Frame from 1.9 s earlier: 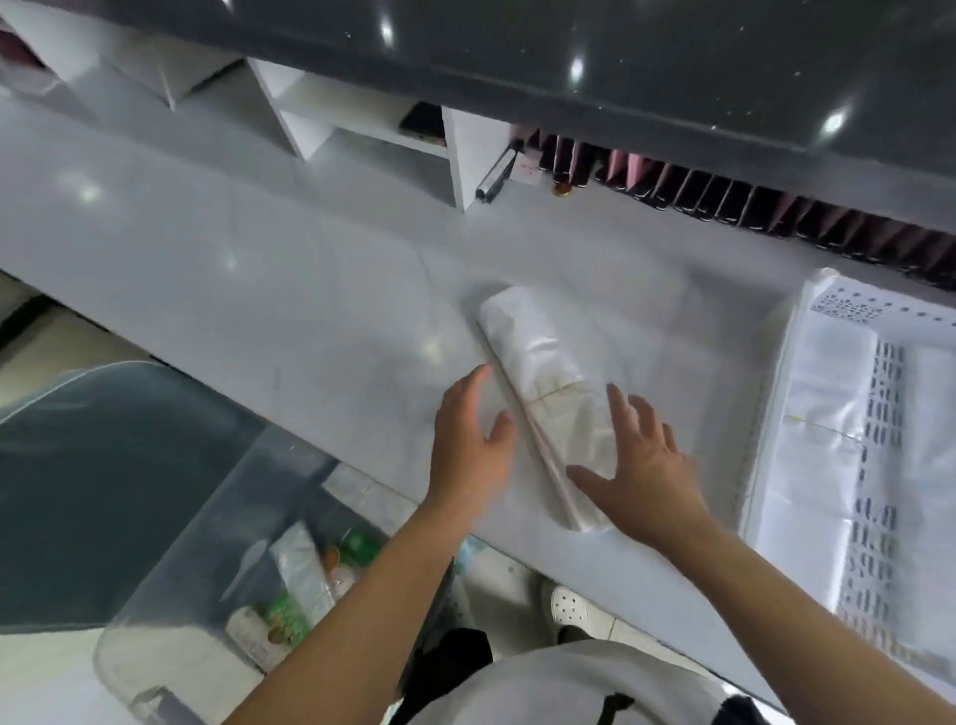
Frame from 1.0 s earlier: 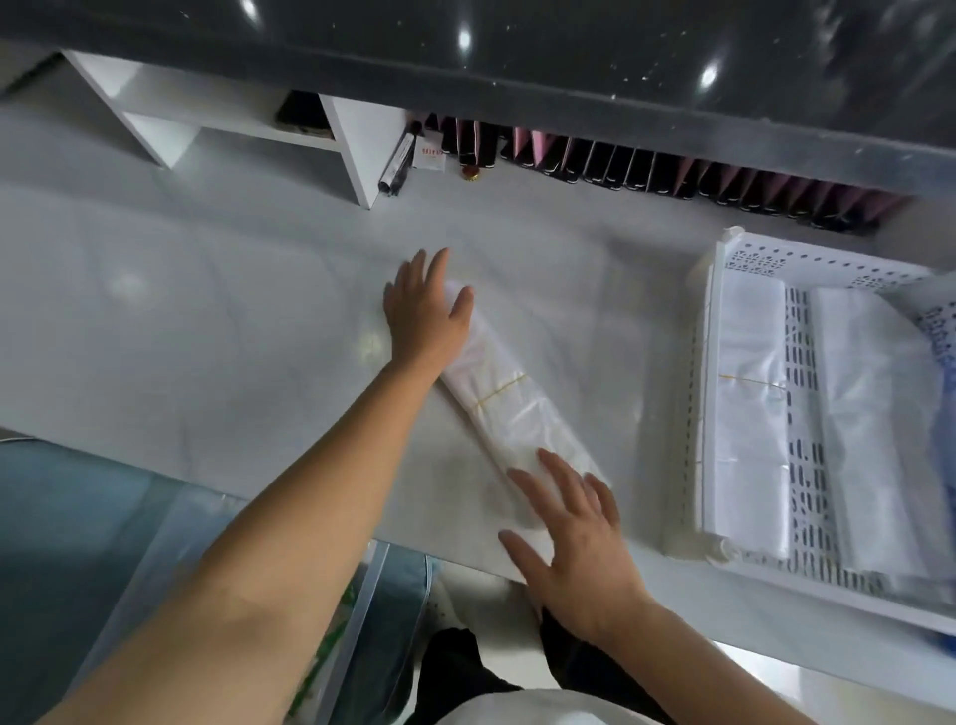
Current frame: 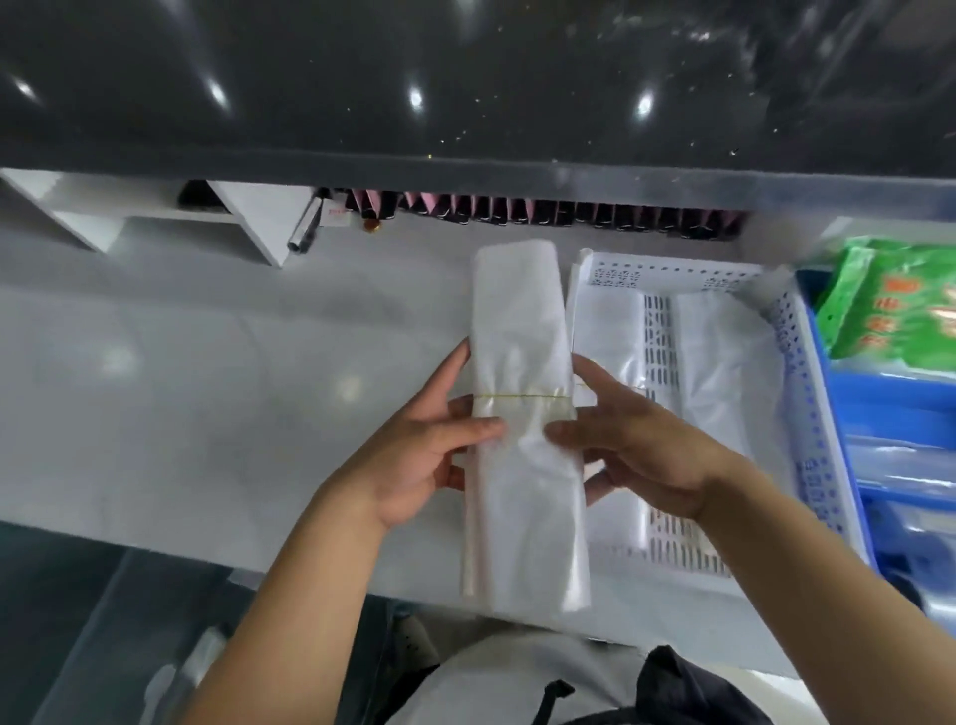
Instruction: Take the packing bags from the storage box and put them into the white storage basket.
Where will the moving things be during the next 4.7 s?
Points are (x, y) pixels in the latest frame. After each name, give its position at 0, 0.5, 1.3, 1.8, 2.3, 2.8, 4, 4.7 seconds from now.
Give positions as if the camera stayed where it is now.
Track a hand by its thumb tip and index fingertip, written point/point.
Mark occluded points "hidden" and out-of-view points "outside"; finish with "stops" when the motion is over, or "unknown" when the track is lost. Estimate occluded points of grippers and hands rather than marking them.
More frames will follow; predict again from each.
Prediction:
white banded bundle of packing bags: (524, 426) (614, 415) (605, 401) stops
long bundle of clear packing bags: (202, 665) (202, 665) (202, 665) (202, 665) (202, 665) (202, 665) outside outside
short bundle of clear packing bags: hidden hidden hidden hidden (278, 576) (278, 576) (263, 569) (28, 668)
left hand: (498, 429)/(483, 341) (580, 420)/(561, 371) (554, 480)/(571, 444) (254, 572)/(240, 537) outside (240, 715)/outside outside outside
right hand: (542, 438)/(527, 373) (636, 439)/(641, 385) (582, 413)/(599, 362) (310, 515)/(300, 451) outside/(240, 705) (263, 710)/(273, 697) (270, 591)/(270, 560) (54, 656)/(23, 662)

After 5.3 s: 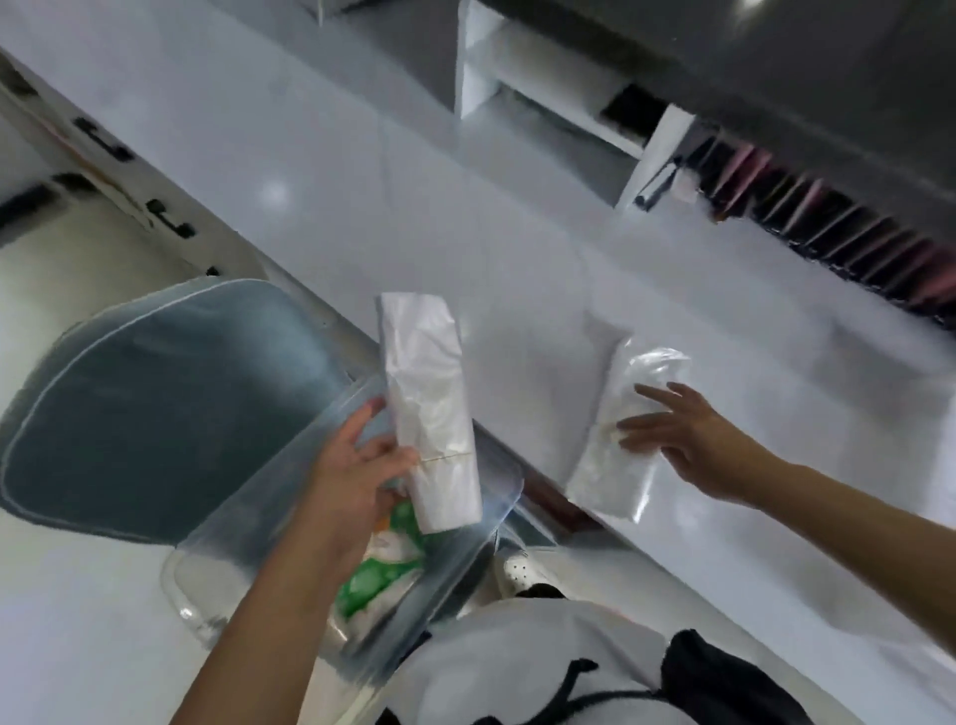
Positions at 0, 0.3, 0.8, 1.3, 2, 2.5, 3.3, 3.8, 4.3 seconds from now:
long bundle of clear packing bags: (429, 411) (600, 417) (676, 434) (663, 439) (736, 635) outside hidden outside outside
short bundle of clear packing bags: (627, 429) (685, 431) (696, 450) (697, 449) (792, 686) outside hidden outside outside
left hand: (416, 458)/(391, 397) (594, 451)/(572, 396) (663, 456)/(685, 435) (657, 426)/(660, 398) (744, 632)/(726, 557) outside unknown
right hand: (663, 441)/(624, 446) (739, 437)/(709, 417) (697, 443)/(699, 408) (685, 429)/(698, 384) (799, 675)/(811, 597) outside unknown

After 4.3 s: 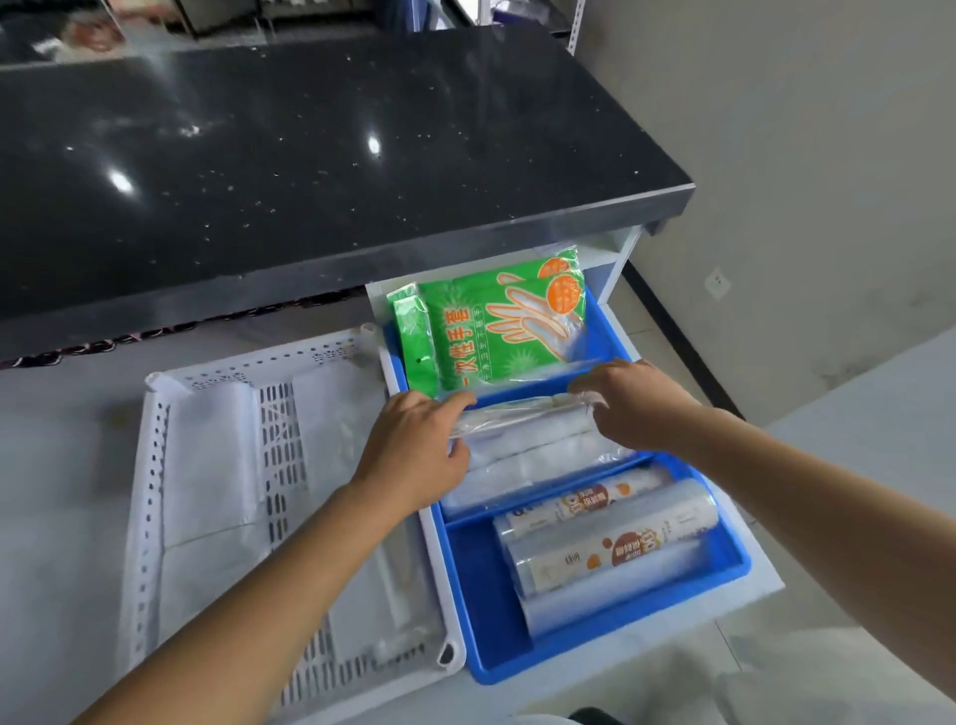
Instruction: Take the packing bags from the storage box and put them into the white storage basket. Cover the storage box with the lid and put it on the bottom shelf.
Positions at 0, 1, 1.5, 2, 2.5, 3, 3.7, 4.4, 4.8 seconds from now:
long bundle of clear packing bags: (526, 426) (520, 405) stops
short bundle of clear packing bags: (529, 441) (651, 508) hidden hidden hidden hidden hidden hidden hidden
left hand: (456, 438)/(469, 399) outside/(487, 667) outside unknown
right hand: (606, 400)/(563, 386) (712, 702)/(658, 609) outside unknown

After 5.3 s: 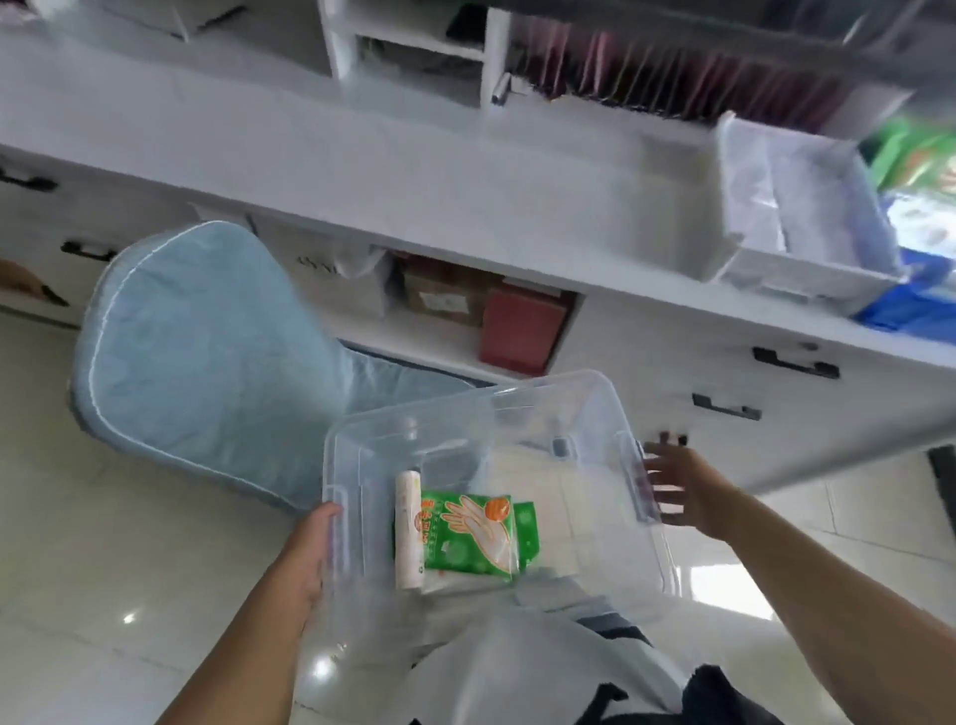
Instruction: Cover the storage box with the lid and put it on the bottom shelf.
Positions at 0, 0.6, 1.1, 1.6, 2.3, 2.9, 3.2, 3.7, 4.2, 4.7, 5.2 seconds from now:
clear plastic storage box: (493, 508) (771, 675) outside outside outside outside outside outside outside outside outside
left hand: (348, 506)/(341, 524) (671, 511)/(652, 516) outside/(948, 535) outside outside outside outside outside (884, 41)/(884, 43) outside outside
right hand: (647, 454)/(643, 477) outside outside outside outside outside outside outside outside outside outside

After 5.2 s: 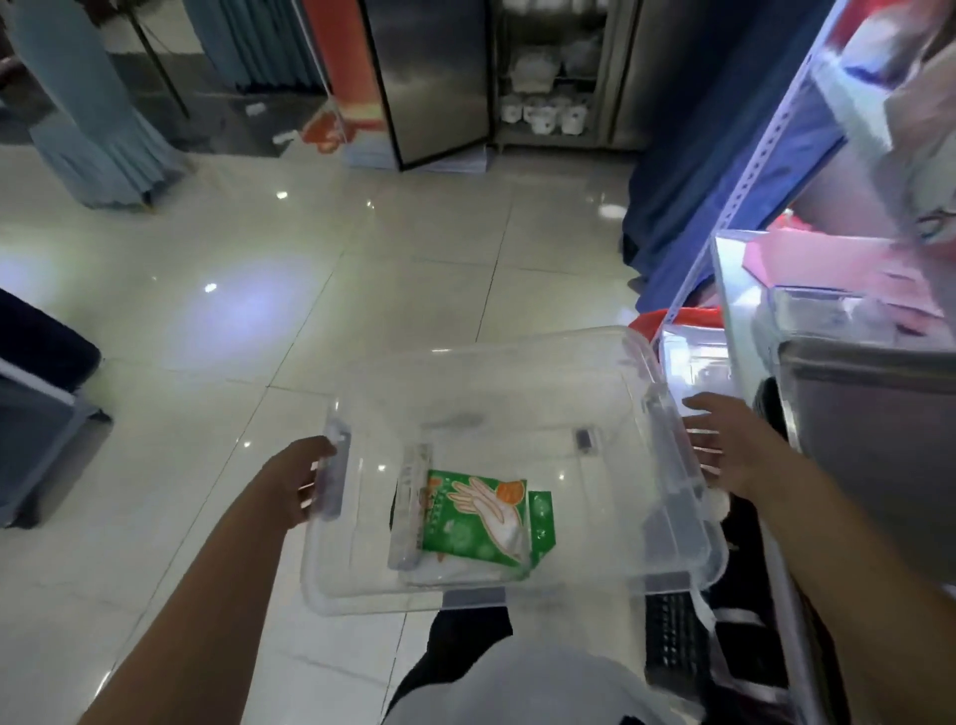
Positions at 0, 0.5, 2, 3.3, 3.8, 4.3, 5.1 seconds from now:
clear plastic storage box: (508, 478) (590, 272) (579, 394) (572, 397) stops
clear plastic box lid: hidden hidden (707, 391) (623, 346) (587, 374) (582, 397) (581, 398)
left hand: (335, 453)/(335, 457) (496, 217)/(495, 220) (598, 339)/(595, 342) (614, 294)/(622, 279) (628, 295)/(642, 280) (604, 342)/(627, 340) (593, 342)/(604, 341)
right hand: (677, 407)/(676, 424) (720, 282)/(715, 298) (589, 454)/(582, 453) (625, 420)/(644, 464) (592, 449)/(592, 457) (580, 458)/(567, 465) (558, 387)/(600, 390)

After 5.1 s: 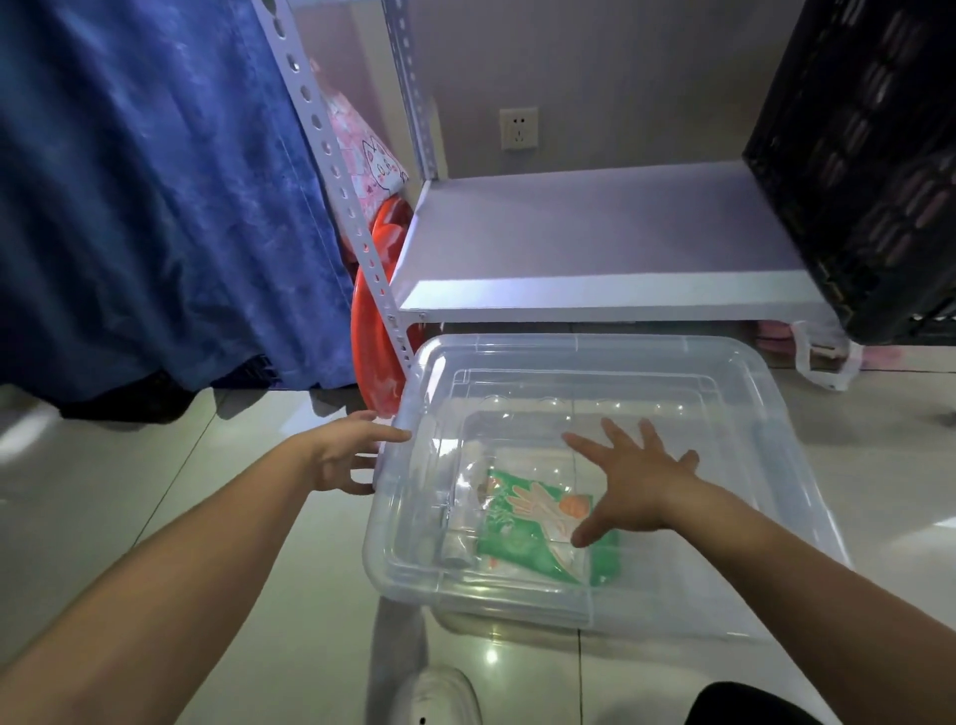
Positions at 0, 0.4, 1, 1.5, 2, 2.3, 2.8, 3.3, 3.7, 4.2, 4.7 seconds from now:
clear plastic storage box: (590, 508) (590, 508) (590, 508) (590, 508) (590, 508) (590, 508) (581, 501) (602, 442) (637, 260) (639, 239) (611, 174)
clear plastic box lid: (595, 475) (599, 473) (584, 479) (590, 474) (587, 475) (587, 475) (582, 470) (610, 400) (651, 157) (664, 118) (633, 53)
left hand: (411, 444)/(399, 425) (413, 443)/(397, 431) (531, 492)/(521, 428) (531, 488)/(521, 427) (532, 500)/(521, 433) (498, 516)/(504, 441) (410, 557)/(406, 509) (342, 524)/(352, 451) (394, 277)/(403, 291) (421, 262)/(399, 206) (457, 115)/(435, 115)
right hand: (570, 541)/(565, 427) (571, 544)/(564, 428) (635, 468)/(651, 410) (766, 493)/(792, 490) (764, 493)/(785, 487) (780, 515)/(808, 497) (807, 606)/(797, 564) outside/(929, 508) outside (913, 261)/outside (843, 83)/(932, 27)

